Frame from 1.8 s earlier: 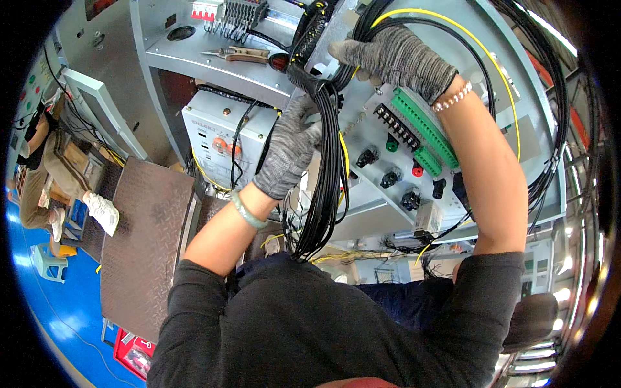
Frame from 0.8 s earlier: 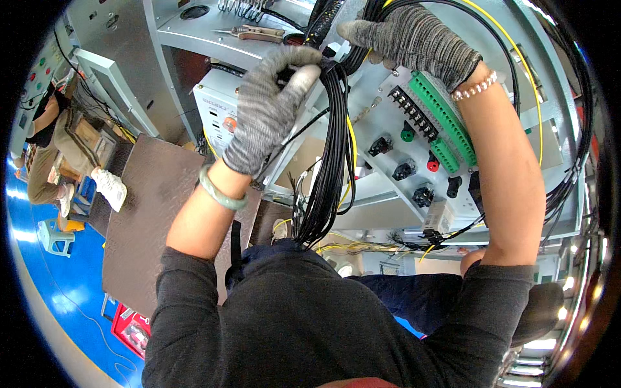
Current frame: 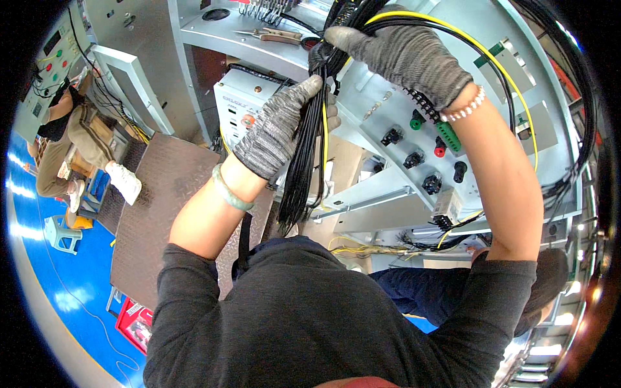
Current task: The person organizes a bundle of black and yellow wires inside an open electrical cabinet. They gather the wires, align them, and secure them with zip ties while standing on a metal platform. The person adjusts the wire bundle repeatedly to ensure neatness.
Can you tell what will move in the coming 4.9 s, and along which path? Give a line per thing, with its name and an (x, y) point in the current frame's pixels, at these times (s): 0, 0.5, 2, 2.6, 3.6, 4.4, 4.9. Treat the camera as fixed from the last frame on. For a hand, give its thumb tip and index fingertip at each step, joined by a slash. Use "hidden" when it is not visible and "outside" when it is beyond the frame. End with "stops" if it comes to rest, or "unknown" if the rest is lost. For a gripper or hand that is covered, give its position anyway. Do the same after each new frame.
bundle of black and yellow wires: (318, 87) (317, 89) (304, 119) (298, 93) (292, 94) (292, 94) (294, 102)
left hand: (314, 81)/(327, 91) (323, 94)/(325, 102) (317, 110)/(315, 108) (290, 91)/(284, 101) (292, 89)/(287, 100) (301, 96)/(296, 105) (303, 91)/(294, 105)
right hand: (326, 41)/(356, 43) (399, 107)/(383, 120) (343, 105)/(348, 99) (365, 148)/(367, 142) (371, 166)/(363, 161) (323, 141)/(310, 147) (343, 136)/(340, 134)

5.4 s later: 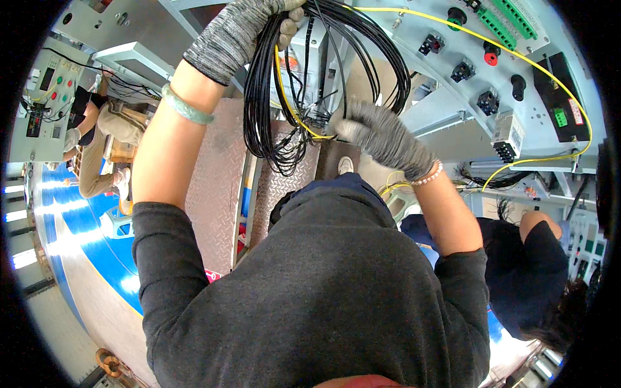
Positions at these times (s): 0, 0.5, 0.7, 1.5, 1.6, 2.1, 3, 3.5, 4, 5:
bundle of black and yellow wires: (270, 53) (307, 18) (309, 12) (291, 35) (288, 35) (291, 17) (305, 11) (314, 25) (332, 25) (336, 28)
left hand: outside/(301, 6) outside/(305, 17) (309, 3)/(305, 18) (319, 12)/(313, 17) (317, 12)/(307, 18) (301, 6)/(301, 16) (316, 17)/(311, 18) (313, 14)/(321, 16) (317, 5)/(333, 8) (339, 20)/(349, 9)
right hand: (338, 131)/(335, 125) (326, 144)/(317, 120) (323, 95)/(327, 72) (324, 8)/outside (326, 5)/outside (318, 21)/(322, 9) (325, 19)/(326, 11) (333, 19)/(340, 14) (349, 23)/(353, 4) (354, 23)/outside

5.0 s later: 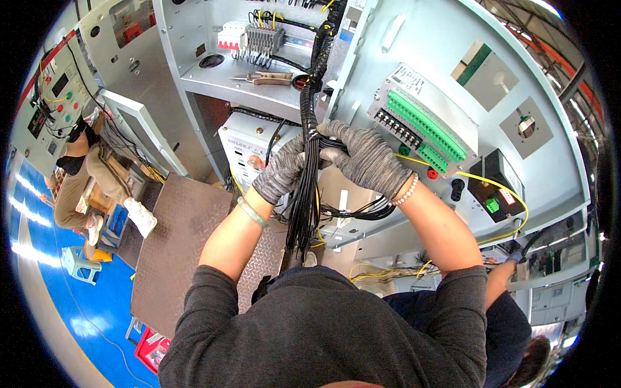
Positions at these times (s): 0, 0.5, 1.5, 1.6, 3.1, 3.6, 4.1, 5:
bundle of black and yellow wires: (312, 155) (312, 161) (311, 163) (310, 163) (306, 172) (306, 176) (303, 179) (290, 185)
black spiral wrap strip: hidden hidden hidden hidden (322, 167) (325, 175) (335, 160) (317, 127)
left hand: (316, 150)/(325, 135) (321, 171)/(326, 170) (296, 151)/(298, 154) (295, 150)/(297, 155) (309, 157)/(318, 160) (319, 152)/(320, 162) (320, 155)/(327, 157) (314, 140)/(303, 156)
right hand: (327, 154)/(325, 131) (329, 151)/(327, 127) (328, 155)/(323, 138) (327, 155)/(323, 138) (328, 155)/(319, 133) (332, 152)/(320, 129) (328, 147)/(325, 134) (318, 113)/(316, 94)

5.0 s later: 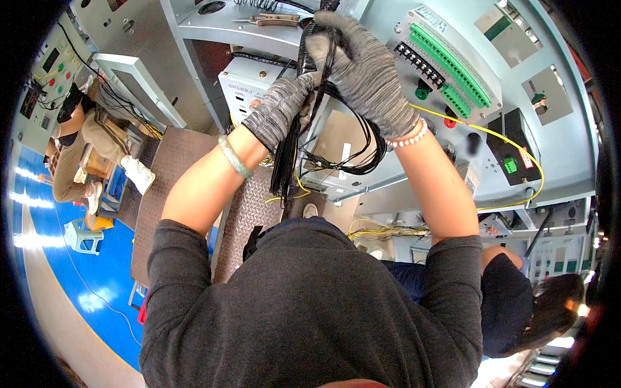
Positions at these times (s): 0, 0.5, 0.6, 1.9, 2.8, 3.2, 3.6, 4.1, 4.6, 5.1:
bundle of black and yellow wires: (296, 121) (308, 90) (301, 92) (300, 90) (294, 92) (288, 91) (296, 92) (296, 92) (290, 97) (303, 99)
black spiral wrap strip: (330, 56) (429, 99) (444, 151) (380, 142) (359, 111) (356, 205) (349, 177) (325, 74) (301, 103) (279, 132)
left hand: (323, 76)/(310, 93) (309, 73)/(293, 90) (304, 75)/(287, 93) (296, 71)/(278, 86) (294, 75)/(272, 89) (290, 76)/(268, 90) (296, 76)/(275, 93) (298, 74)/(284, 94) (300, 70)/(301, 90) (315, 100)/(317, 94)
right hand: (331, 41)/(329, 23) (564, 241)/(541, 147) (551, 285)/(565, 266) (364, 142)/(365, 134) (341, 117)/(339, 114) (400, 256)/(402, 261) (353, 128)/(350, 117) (308, 82)/(306, 76) (311, 101)/(311, 84) (325, 98)/(324, 82)

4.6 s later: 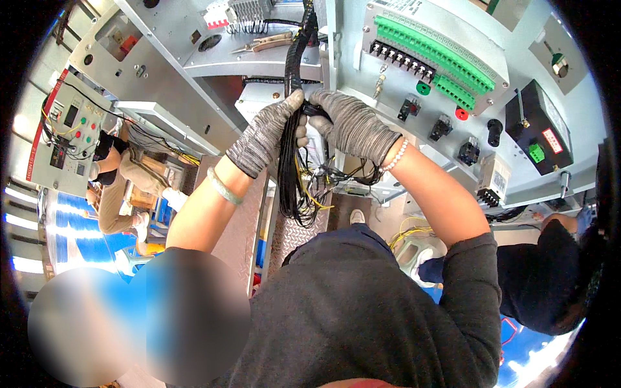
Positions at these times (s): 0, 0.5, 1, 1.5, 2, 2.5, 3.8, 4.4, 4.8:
bundle of black and yellow wires: (293, 121) (308, 119) (315, 123) (317, 120) (320, 120) (323, 127) (315, 135) (307, 113) (305, 102)
black spiral wrap strip: (301, 127) (286, 160) (295, 117) (315, 123) (329, 153) (297, 220) (302, 227) (318, 148) (322, 144)
left hand: (296, 93)/(304, 112) (320, 119)/(323, 111) (302, 120)/(302, 120) (326, 126)/(325, 118) (333, 190)/(323, 159) (255, 312)/(250, 314) (300, 133)/(326, 133) (312, 132)/(310, 119) (306, 122)/(294, 103)
right hand: (315, 122)/(312, 104) (328, 116)/(324, 98) (332, 116)/(328, 98) (323, 107)/(329, 110) (327, 120)/(333, 108) (329, 119)/(335, 103) (316, 115)/(327, 105) (318, 119)/(321, 107) (315, 117)/(321, 108)

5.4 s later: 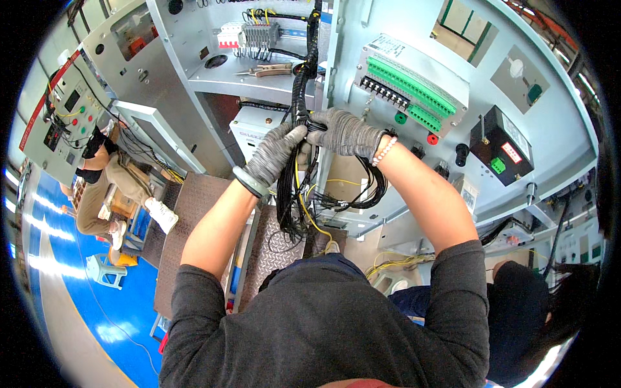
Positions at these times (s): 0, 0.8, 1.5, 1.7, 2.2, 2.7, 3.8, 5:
bundle of black and yellow wires: (300, 126) (294, 142) (304, 144) (306, 139) (306, 190) (313, 153) (299, 131) (296, 131)
black spiral wrap strip: (310, 165) (286, 138) (290, 129) (291, 128) (332, 135) (247, 226) (323, 172) (343, 191)
left hand: (305, 127)/(307, 134) (295, 135)/(296, 130) (289, 129)/(289, 127) (296, 116)/(296, 125) (333, 160)/(326, 143) (200, 312)/(198, 311) (304, 133)/(321, 123) (302, 136)/(312, 128)
right hand: (311, 138)/(309, 129) (311, 136)/(312, 123) (316, 136)/(318, 127) (316, 137)/(319, 128) (321, 137)/(323, 131) (323, 125)/(331, 129) (315, 123)/(320, 123) (351, 181)/(358, 164)

